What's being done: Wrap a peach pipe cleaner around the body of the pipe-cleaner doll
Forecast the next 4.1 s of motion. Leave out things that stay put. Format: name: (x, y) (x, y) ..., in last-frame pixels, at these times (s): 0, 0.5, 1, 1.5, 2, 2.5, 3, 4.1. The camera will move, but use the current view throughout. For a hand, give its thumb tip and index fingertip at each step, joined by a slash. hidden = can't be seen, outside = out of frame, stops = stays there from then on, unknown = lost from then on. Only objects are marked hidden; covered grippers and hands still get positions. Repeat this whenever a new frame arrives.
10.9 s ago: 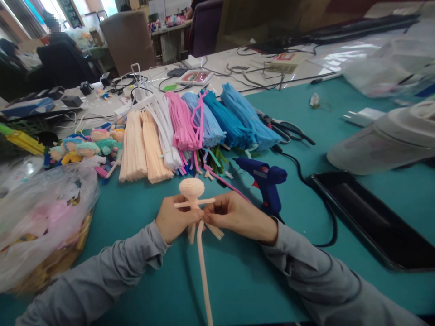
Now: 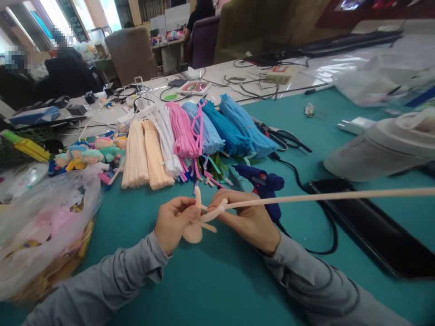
peach pipe-cleaner doll: (196, 224) (194, 224) (198, 226) (203, 234) (221, 253) (209, 238) (196, 228) (195, 233)
long peach pipe cleaner: (309, 197) (305, 198) (308, 191) (300, 151) (192, 182) (205, 173) (213, 173) (309, 209)
left hand: (201, 205)/(199, 205) (200, 208)/(196, 211) (202, 209)/(197, 211) (206, 218)/(202, 223) (209, 236)/(209, 245) (204, 222)/(200, 229) (196, 209)/(191, 214) (200, 212)/(195, 220)
right hand: (208, 207)/(210, 212) (208, 211)/(208, 215) (216, 213)/(209, 212) (214, 219)/(214, 221) (207, 228)/(216, 227) (203, 215)/(209, 216) (202, 215)/(208, 217) (213, 216)/(210, 219)

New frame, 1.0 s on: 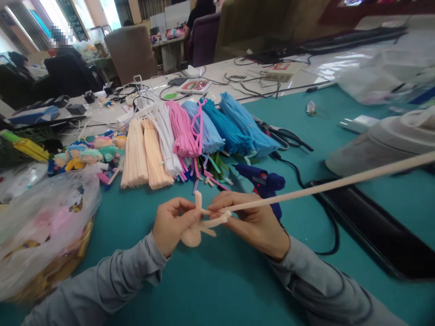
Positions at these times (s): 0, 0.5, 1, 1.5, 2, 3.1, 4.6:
peach pipe-cleaner doll: (197, 226) (203, 235) (221, 254) (209, 239) (195, 228) (195, 233) (193, 225)
long peach pipe cleaner: (309, 191) (302, 151) (191, 182) (205, 173) (212, 172) (311, 209) (225, 171)
left hand: (202, 209)/(196, 211) (206, 218)/(202, 223) (208, 236)/(209, 245) (203, 223)/(199, 229) (196, 209)/(191, 214) (200, 212)/(195, 221) (194, 206)/(189, 209)
right hand: (216, 214)/(208, 212) (214, 220)/(214, 221) (207, 229)/(215, 227) (203, 215)/(208, 216) (201, 216)/(207, 217) (212, 216)/(210, 219) (201, 210)/(210, 215)

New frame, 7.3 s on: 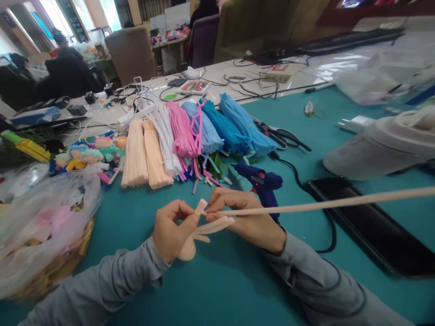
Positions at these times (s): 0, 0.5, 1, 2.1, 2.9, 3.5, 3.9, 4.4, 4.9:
peach pipe-cleaner doll: (194, 235) (193, 236) (194, 236) (196, 234) (189, 231) (215, 257) (211, 247) (194, 238) (195, 239)
long peach pipe cleaner: (309, 206) (305, 220) (305, 212) (303, 207) (301, 201) (182, 170) (203, 174) (297, 237) (303, 235)
left hand: (197, 214)/(193, 220) (202, 214)/(195, 220) (202, 216)/(198, 221) (200, 216)/(198, 217) (197, 206)/(197, 212) (208, 235)/(206, 249) (207, 230)/(206, 239) (194, 213)/(192, 221) (198, 217)/(198, 223)
right hand: (205, 217)/(210, 220) (202, 211)/(207, 216) (202, 213)/(210, 219) (201, 209)/(208, 217) (209, 209)/(208, 209) (204, 230)/(213, 228) (206, 217)/(212, 216) (204, 216)/(209, 224) (201, 213)/(208, 219)

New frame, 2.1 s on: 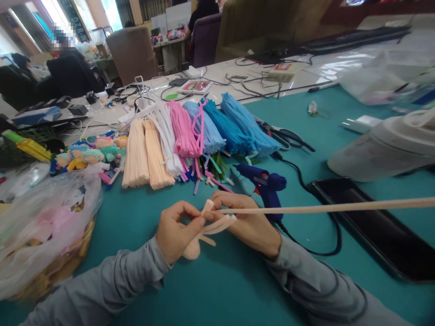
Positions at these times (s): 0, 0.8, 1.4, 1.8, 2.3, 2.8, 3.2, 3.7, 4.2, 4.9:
peach pipe-cleaner doll: (197, 235) (190, 232) (217, 259) (213, 250) (195, 239) (197, 240) (197, 238) (193, 237) (194, 236) (199, 252)
long peach pipe cleaner: (309, 209) (307, 203) (183, 170) (205, 175) (303, 241) (309, 238) (310, 220) (309, 208) (314, 217) (309, 191)
left hand: (202, 217)/(199, 218) (199, 207)/(198, 213) (210, 237)/(208, 252) (208, 231)/(208, 241) (195, 214)/(194, 222) (200, 218)/(200, 224) (196, 212)/(201, 211) (205, 211)/(207, 216) (203, 211)/(205, 215) (205, 226)/(208, 238)
right hand: (203, 211)/(210, 218) (211, 211)/(210, 211) (207, 232)/(215, 230) (208, 219)/(214, 218) (206, 218)/(211, 226) (203, 214)/(210, 220) (204, 207)/(212, 219) (202, 215)/(212, 213) (207, 209)/(215, 213) (212, 224)/(209, 225)

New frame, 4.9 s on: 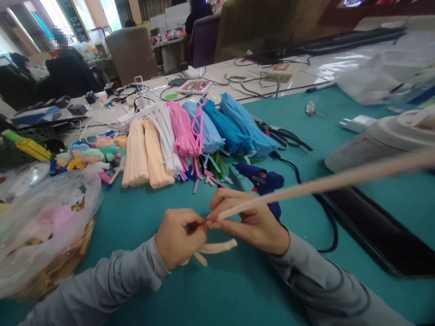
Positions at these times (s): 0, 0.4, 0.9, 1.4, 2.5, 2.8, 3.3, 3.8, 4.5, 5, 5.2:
peach pipe-cleaner doll: (199, 250) (211, 257) (194, 237) (194, 238) (189, 234) (189, 234) (186, 233) (209, 263) (191, 236) stops
long peach pipe cleaner: (306, 188) (219, 164) (285, 196) (303, 215) (296, 200) (301, 204) (307, 218) (214, 177) (293, 213) (298, 218) (294, 216)
left hand: (205, 224)/(208, 236) (208, 232)/(210, 248) (194, 211)/(201, 218) (197, 211)/(200, 220) (203, 202)/(203, 214) (201, 205)/(202, 212) (196, 205)/(196, 214) (206, 236)/(207, 248) (198, 208)/(195, 222) (201, 203)/(204, 207) (201, 204)/(202, 210)
right hand: (212, 221)/(209, 223) (204, 220)/(212, 219) (203, 213)/(209, 219) (200, 212)/(207, 219) (199, 207)/(209, 212) (200, 207)/(212, 211) (211, 210)/(206, 215) (206, 224)/(215, 224) (205, 211)/(205, 215) (206, 205)/(212, 214) (205, 204)/(212, 214)

